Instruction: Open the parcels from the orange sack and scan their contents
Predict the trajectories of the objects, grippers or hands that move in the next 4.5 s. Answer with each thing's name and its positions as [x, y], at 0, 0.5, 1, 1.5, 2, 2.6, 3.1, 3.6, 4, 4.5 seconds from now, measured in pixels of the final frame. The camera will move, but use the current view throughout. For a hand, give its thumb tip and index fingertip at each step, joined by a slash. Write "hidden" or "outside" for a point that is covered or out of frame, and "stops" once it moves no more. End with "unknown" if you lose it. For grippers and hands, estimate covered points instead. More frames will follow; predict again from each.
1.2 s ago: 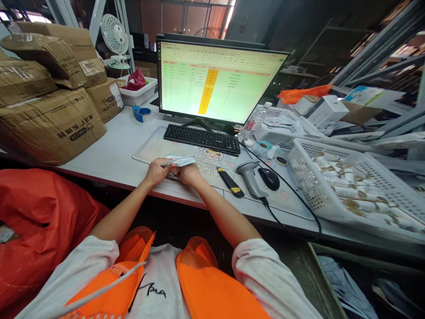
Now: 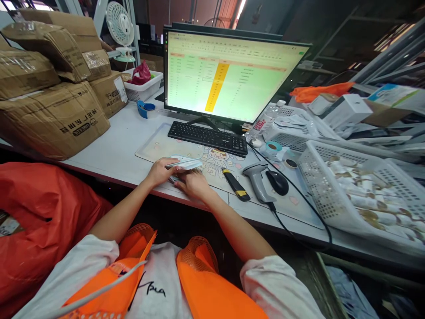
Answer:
oval clear zip pouch with light blue trim: [184, 169] [185, 175] [179, 182] [182, 208] [182, 215] [180, 223] [180, 220] [173, 175] [178, 160] [187, 152]
left hand: [181, 168]/[181, 164] [178, 158]/[177, 161] [177, 167]/[175, 157] [176, 184]/[185, 173] [176, 182]/[189, 174] [183, 191]/[189, 186] [186, 184]/[192, 180] [160, 145]/[164, 152] [157, 136]/[164, 144] [164, 154]/[176, 152]
right hand: [174, 183]/[175, 177] [211, 183]/[211, 177] [208, 189]/[203, 181] [194, 192]/[183, 180] [194, 196]/[185, 183] [192, 200]/[185, 187] [198, 193]/[194, 197] [205, 198]/[200, 205] [197, 186]/[192, 188] [182, 174]/[177, 176]

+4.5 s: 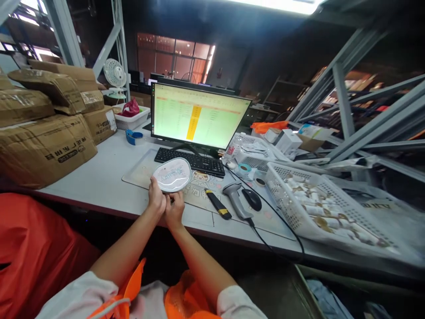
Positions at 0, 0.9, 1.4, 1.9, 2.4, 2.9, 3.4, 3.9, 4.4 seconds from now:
oval clear zip pouch with light blue trim: [173, 175] [175, 190] stops
left hand: [151, 177]/[162, 175] [161, 159]/[159, 160] [176, 162]/[174, 156] stops
right hand: [169, 196]/[163, 198] [245, 197]/[248, 190] [250, 200]/[250, 192] stops

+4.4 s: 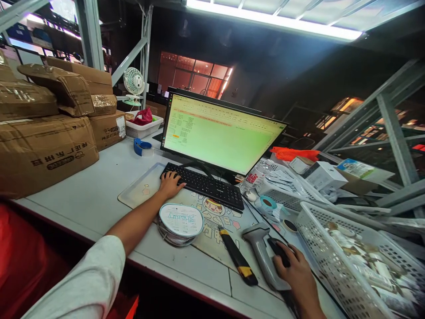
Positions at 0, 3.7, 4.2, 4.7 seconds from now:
black computer mouse: [280, 253] [284, 278] stops
left hand: [184, 183]/[181, 179] [111, 295]/[115, 294] [137, 302]/[138, 309] outside

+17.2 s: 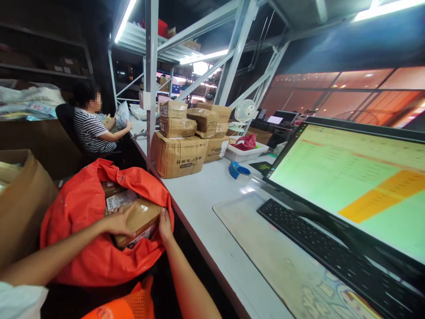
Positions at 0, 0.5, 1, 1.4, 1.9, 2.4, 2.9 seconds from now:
small brown cardboard box with white label: [137, 222] [105, 205] [252, 216] [292, 265] [286, 255] [291, 252] [279, 246]
left hand: [134, 237]/[132, 205] [97, 210]/[89, 171] [219, 209]/[215, 157] [259, 239]/[261, 204] [255, 243]/[261, 207] [228, 229]/[223, 185] [217, 232]/[214, 197]
right hand: [163, 206]/[159, 206] [202, 254]/[195, 234] unknown

